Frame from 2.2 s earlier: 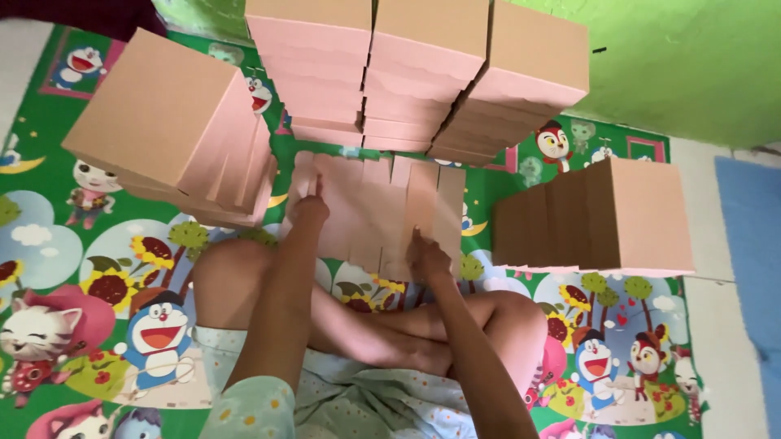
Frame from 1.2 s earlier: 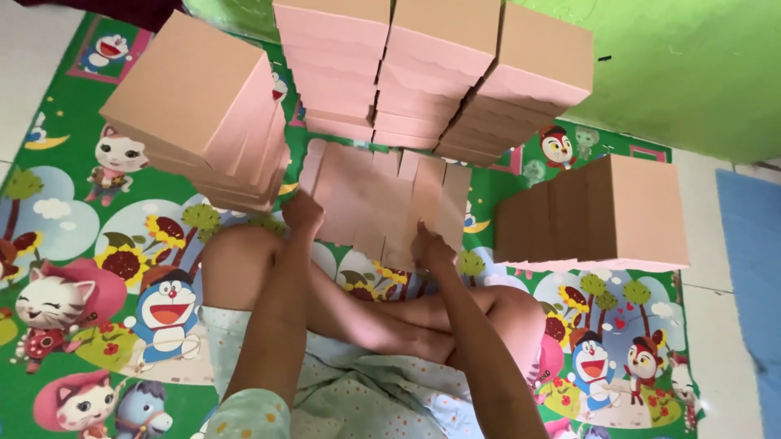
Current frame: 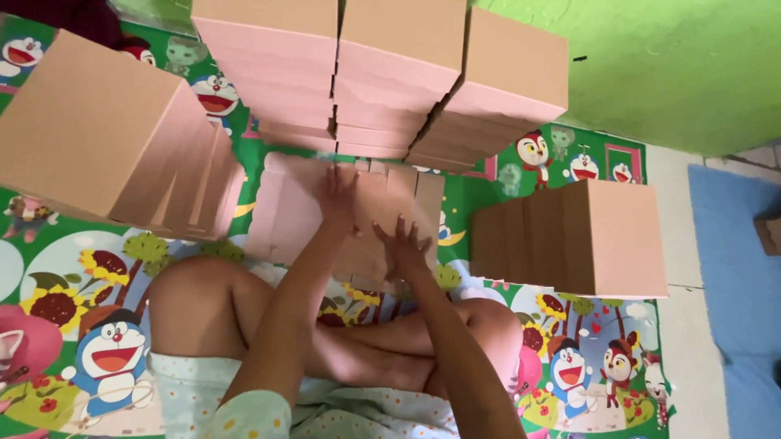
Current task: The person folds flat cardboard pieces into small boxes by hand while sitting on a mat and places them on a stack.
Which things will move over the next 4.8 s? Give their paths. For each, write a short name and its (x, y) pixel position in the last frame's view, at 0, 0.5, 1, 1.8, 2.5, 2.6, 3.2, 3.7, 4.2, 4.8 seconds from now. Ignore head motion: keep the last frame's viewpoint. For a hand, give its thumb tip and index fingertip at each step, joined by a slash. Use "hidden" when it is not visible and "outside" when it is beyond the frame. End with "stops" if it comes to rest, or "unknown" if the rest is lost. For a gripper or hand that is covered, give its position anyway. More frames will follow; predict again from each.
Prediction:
brown cardboard box blank: (381, 222) (379, 218) (375, 212) (361, 216) (354, 215) (353, 214) (355, 218) (360, 215) (362, 216) (366, 228)
left hand: (360, 202)/(358, 170) (375, 296)/(346, 270) (364, 268)/(350, 215) (316, 231)/(294, 235) (339, 208)/(342, 223) (372, 222)/(355, 218) (367, 249)/(359, 225) (371, 270)/(382, 243) (372, 276)/(376, 239) (364, 310)/(370, 263)
right hand: (389, 280)/(372, 221) (401, 275)/(384, 216) (389, 271)/(411, 233) (439, 257)/(421, 258) (427, 261)/(414, 265) (426, 261)/(417, 270) (401, 259)/(410, 252) (382, 271)/(403, 242) (375, 266)/(390, 238) (411, 276)/(416, 258)

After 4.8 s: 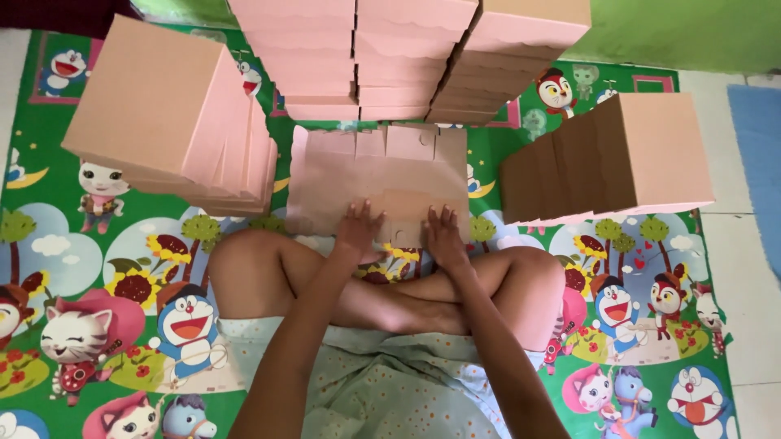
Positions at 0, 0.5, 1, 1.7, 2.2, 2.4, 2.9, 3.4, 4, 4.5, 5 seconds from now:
brown cardboard box blank: (378, 180) (384, 175) (388, 175) (390, 176) (390, 180) (389, 180) (384, 181) (388, 178) (391, 178) (394, 182) (385, 177)
left hand: (386, 257)/(386, 214) (375, 252)/(380, 210) (338, 224)/(342, 189) (340, 207)/(337, 204) (332, 197)/(329, 192) (326, 188)/(321, 189) (310, 198)/(310, 201) (298, 208)/(307, 203) (320, 193)/(320, 192) (321, 213)/(315, 198) (333, 204)/(311, 185)
right hand: (426, 220)/(430, 205) (399, 230)/(395, 205) (410, 228)/(412, 206) (406, 238)/(408, 212) (393, 255)/(382, 232) (379, 250)/(365, 223) (360, 266)/(341, 220) (370, 238)/(341, 216) (356, 248)/(341, 219) (349, 233)/(329, 212) (337, 242)/(326, 217)

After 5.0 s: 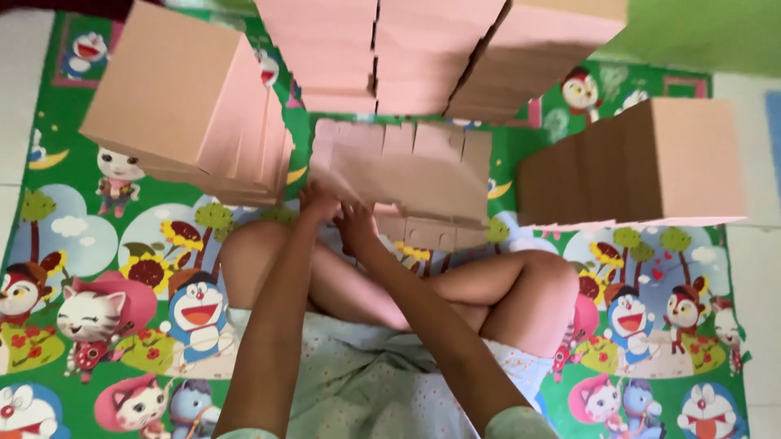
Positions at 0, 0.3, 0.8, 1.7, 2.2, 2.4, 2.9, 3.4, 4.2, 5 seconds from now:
brown cardboard box blank: (398, 174) (392, 178) (400, 189) (402, 177) (401, 176) (403, 173) (403, 180) (406, 180) (412, 195) (414, 192)
left hand: (344, 200)/(323, 179) (344, 187)/(342, 182) (435, 176)/(442, 136) (428, 201)/(431, 185) (424, 201)/(432, 183) (424, 202)/(430, 190) (402, 156)/(403, 129) (397, 189)/(404, 162) (369, 178)/(356, 139) (371, 212)/(361, 162)
right hand: (346, 239)/(336, 213) (427, 195)/(423, 188) (474, 213)/(477, 158) (477, 191)/(480, 157) (453, 188)/(468, 155) (449, 179)/(455, 155) (450, 185)/(429, 163) (449, 187)/(432, 155) (427, 221)/(399, 167) (420, 182)/(390, 162)

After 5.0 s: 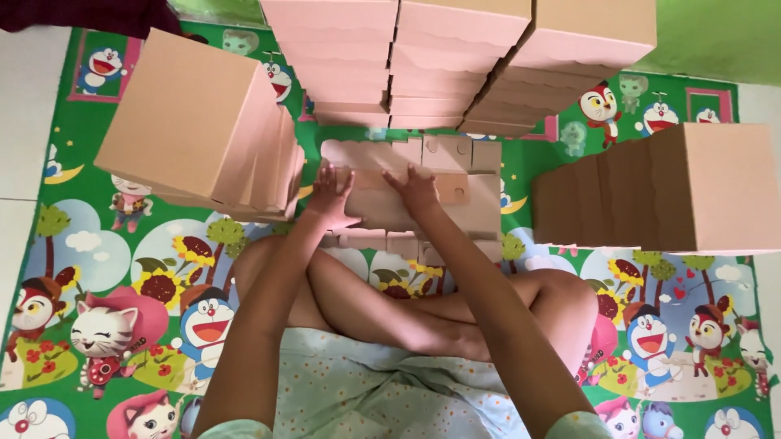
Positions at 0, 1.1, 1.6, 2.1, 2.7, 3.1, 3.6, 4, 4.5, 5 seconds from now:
brown cardboard box blank: (406, 201) (423, 203) (418, 195) (395, 200) (405, 254) (397, 295) (399, 293) (413, 291) (470, 207) (411, 203)
left hand: (363, 221)/(353, 171) (365, 218)/(356, 185) (356, 202)/(353, 176) (485, 240)/(483, 233) (436, 299)/(420, 307) (447, 330)/(436, 321) (443, 338)/(433, 314) (464, 382)/(445, 344) (485, 302)/(493, 307) (435, 300)/(426, 280)
right hand: (413, 191)/(383, 171) (367, 188)/(360, 173) (416, 238)/(425, 227) (451, 244)/(452, 243) (455, 312)/(464, 310) (464, 330)/(464, 329) (463, 347)/(470, 338) (463, 361)/(460, 352) (562, 312)/(564, 294) (453, 257)/(470, 249)

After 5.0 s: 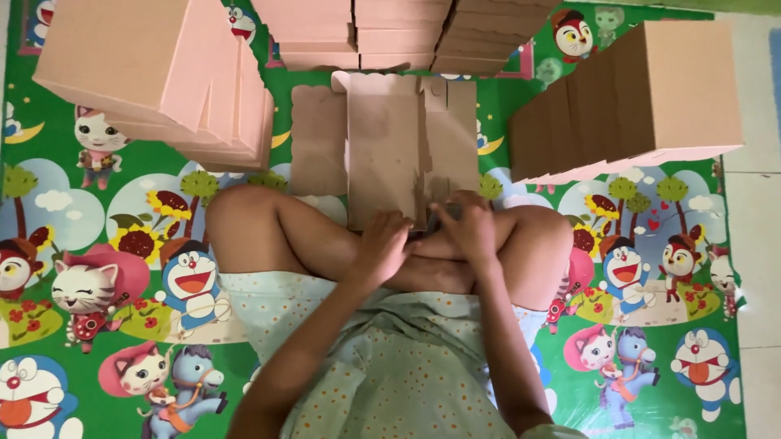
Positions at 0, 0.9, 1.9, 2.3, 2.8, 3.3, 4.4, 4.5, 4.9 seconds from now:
brown cardboard box blank: (388, 152) (375, 151) (376, 146) (376, 144) (374, 144) (372, 141) (372, 173) stops
left hand: (417, 247)/(408, 228) (407, 207)/(403, 210) (419, 204)/(414, 191) (418, 206)/(414, 194) (419, 212)/(421, 199) (418, 216)/(418, 196) (395, 195)/(400, 183) (400, 194)/(403, 185) (411, 188)/(407, 183)
right hand: (433, 204)/(450, 196) (424, 200)/(431, 204) (423, 200)/(422, 198) (422, 199)/(421, 197) (415, 204)/(419, 199) (417, 204)/(418, 199) (416, 190)/(415, 189) (412, 193)/(412, 190) (421, 190)/(418, 189)

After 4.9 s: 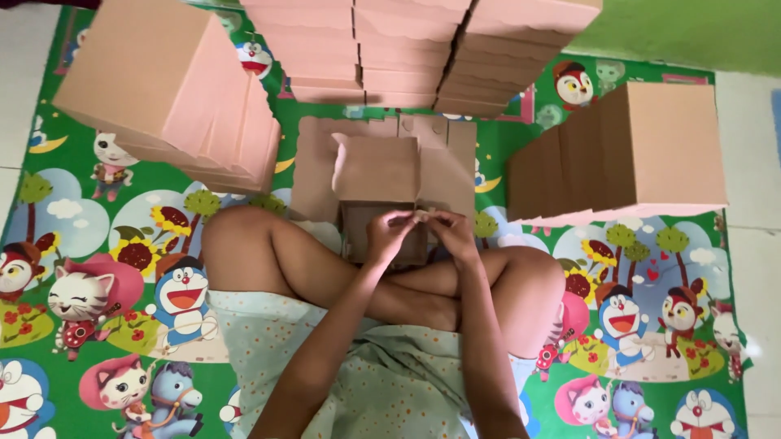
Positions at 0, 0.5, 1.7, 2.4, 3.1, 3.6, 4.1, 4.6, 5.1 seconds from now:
left hand: (416, 218)/(413, 214) (418, 218)/(412, 210) (349, 224)/(360, 215) (408, 226)/(409, 229) (400, 213)/(402, 209) (411, 215)/(413, 205) (420, 223)/(425, 214) (410, 223)/(409, 225) (412, 221)/(413, 227)
right hand: (426, 221)/(424, 220) (419, 218)/(422, 218) (419, 182)/(425, 160) (428, 220)/(432, 223) (415, 215)/(418, 217) (412, 213)/(414, 212) (422, 217)/(422, 216) (442, 224)/(443, 215) (429, 225)/(433, 222)

